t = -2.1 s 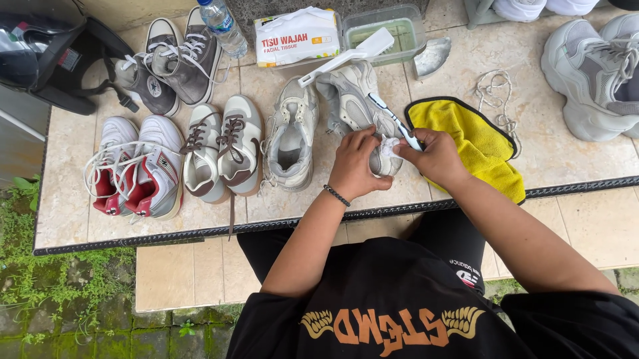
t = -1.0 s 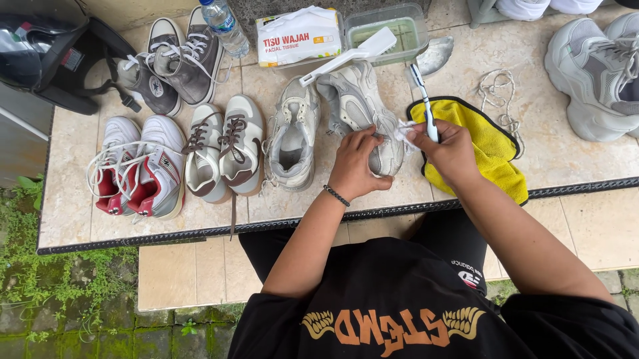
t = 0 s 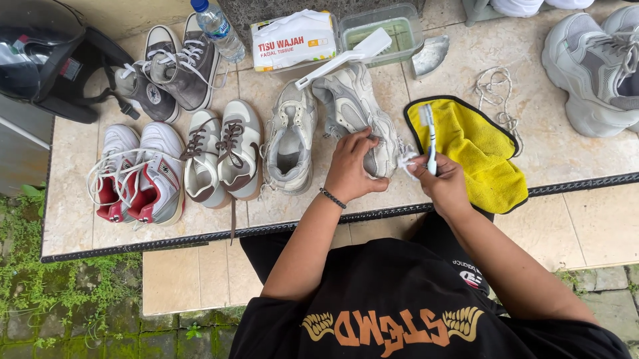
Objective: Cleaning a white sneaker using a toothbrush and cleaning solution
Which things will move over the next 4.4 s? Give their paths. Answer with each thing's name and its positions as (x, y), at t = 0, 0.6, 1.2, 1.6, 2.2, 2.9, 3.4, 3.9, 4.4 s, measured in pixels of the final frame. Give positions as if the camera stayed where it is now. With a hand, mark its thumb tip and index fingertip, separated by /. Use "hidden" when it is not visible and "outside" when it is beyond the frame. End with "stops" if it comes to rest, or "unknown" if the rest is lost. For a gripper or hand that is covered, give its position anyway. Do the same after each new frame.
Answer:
white and blue toothbrush: (431, 140) (416, 187) (411, 192) (407, 181) (414, 186) (411, 155) (416, 155) (413, 159) (419, 159)
crumpled white tissue: (408, 162) (417, 140) stops
right hand: (407, 166)/(411, 162) (424, 210)/(424, 186) (416, 213)/(416, 190) (414, 205)/(412, 181) (423, 212)/(420, 187) (420, 174)/(415, 150) (425, 177)/(421, 152) (425, 195)/(422, 170) (429, 180)/(424, 154)

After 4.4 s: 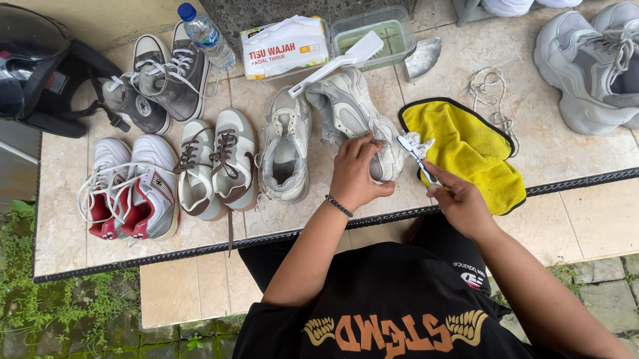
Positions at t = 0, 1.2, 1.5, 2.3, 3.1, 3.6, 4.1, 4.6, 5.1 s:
dirty white and grey sneaker: (355, 120) (355, 120) (356, 120) (357, 120) (354, 121) (367, 117) (375, 125) (360, 116) (359, 116)
white and blue toothbrush: (420, 164) (404, 138) (416, 154) (415, 150) (413, 172) (417, 190) (430, 137) (412, 154) (405, 146)
left hand: (390, 182)/(380, 148) (391, 182)/(380, 148) (392, 183)/(379, 148) (391, 183)/(377, 156) (392, 181)/(375, 156) (374, 178)/(382, 145) (399, 162)/(383, 116) (357, 111)/(370, 98) (358, 107)/(370, 103)
right hand: (431, 184)/(425, 158) (420, 156)/(406, 135) (438, 177)/(424, 155) (435, 170)/(422, 149) (423, 194)/(418, 170) (421, 210)/(419, 186) (434, 166)/(434, 129) (423, 180)/(419, 153) (414, 174)/(412, 147)

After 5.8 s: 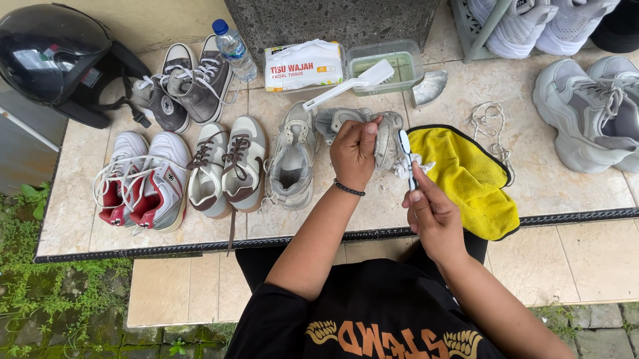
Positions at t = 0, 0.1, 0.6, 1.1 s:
white and blue toothbrush: (409, 166) (407, 185) (414, 181) (414, 193)
left hand: (372, 124)/(380, 124) (375, 124)/(381, 125) (384, 125)/(390, 127) (390, 128)/(394, 130)
right hand: (414, 194)/(416, 166) (412, 212)/(413, 185) (419, 205)/(420, 179) (419, 212)/(421, 187)

